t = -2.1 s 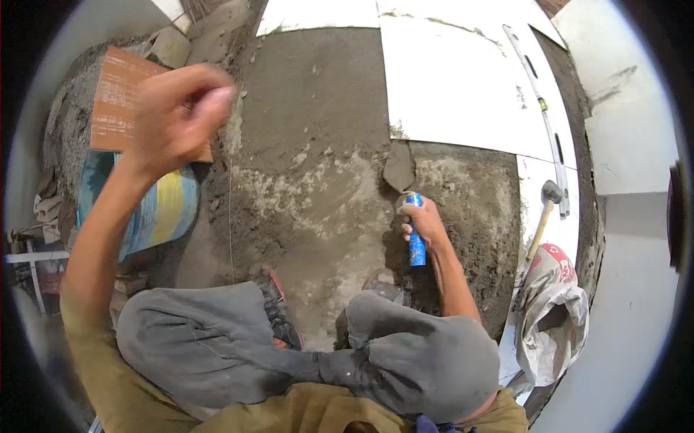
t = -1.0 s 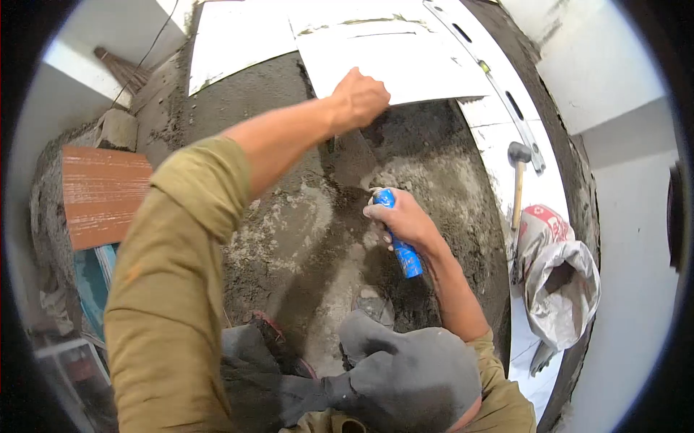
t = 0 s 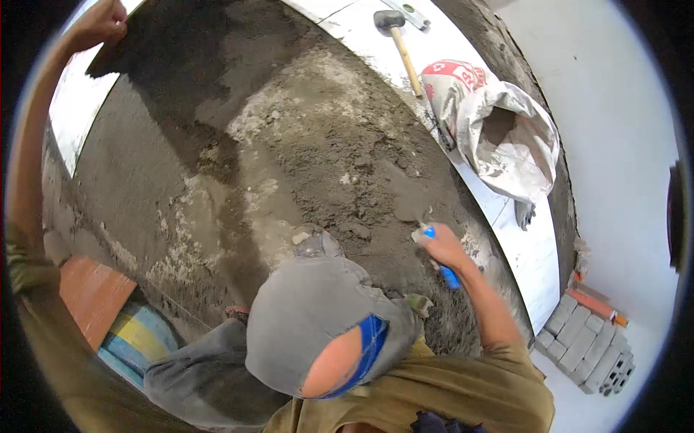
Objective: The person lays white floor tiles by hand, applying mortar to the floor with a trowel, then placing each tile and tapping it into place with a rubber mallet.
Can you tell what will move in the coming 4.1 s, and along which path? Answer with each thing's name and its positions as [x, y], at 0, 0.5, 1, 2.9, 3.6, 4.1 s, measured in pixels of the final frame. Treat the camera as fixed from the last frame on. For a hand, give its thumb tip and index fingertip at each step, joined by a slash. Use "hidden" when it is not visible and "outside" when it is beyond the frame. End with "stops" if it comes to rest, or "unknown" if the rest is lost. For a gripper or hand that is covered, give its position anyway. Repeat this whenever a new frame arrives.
blue-handled trowel: [423, 224] [420, 196] [168, 71] [367, 183] hidden hidden
large white floor tile: [111, 45] [127, 4] [96, 22] [127, 5] hidden hidden
right hand: [421, 237]/[428, 240] [419, 213]/[415, 209] [159, 72]/[171, 78] [345, 176]/[354, 180] unknown

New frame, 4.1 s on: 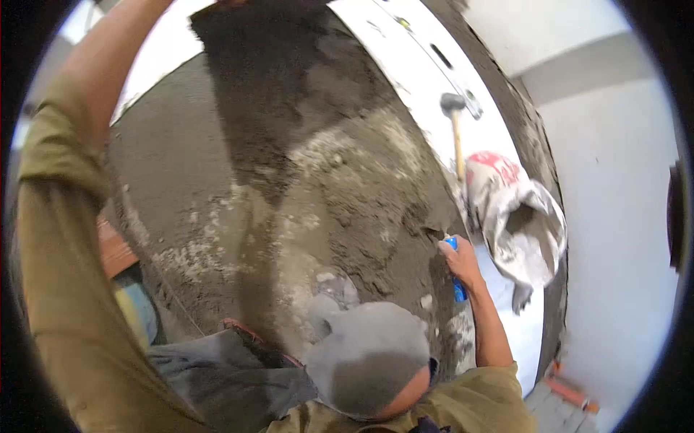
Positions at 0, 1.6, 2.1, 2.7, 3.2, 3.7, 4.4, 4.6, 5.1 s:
blue-handled trowel: hidden hidden [421, 196] [345, 39] [319, 72] [303, 132] [270, 55] [290, 86] [311, 153]
large white floor tile: hidden hidden [225, 6] outside outside outside outside outside [293, 14]

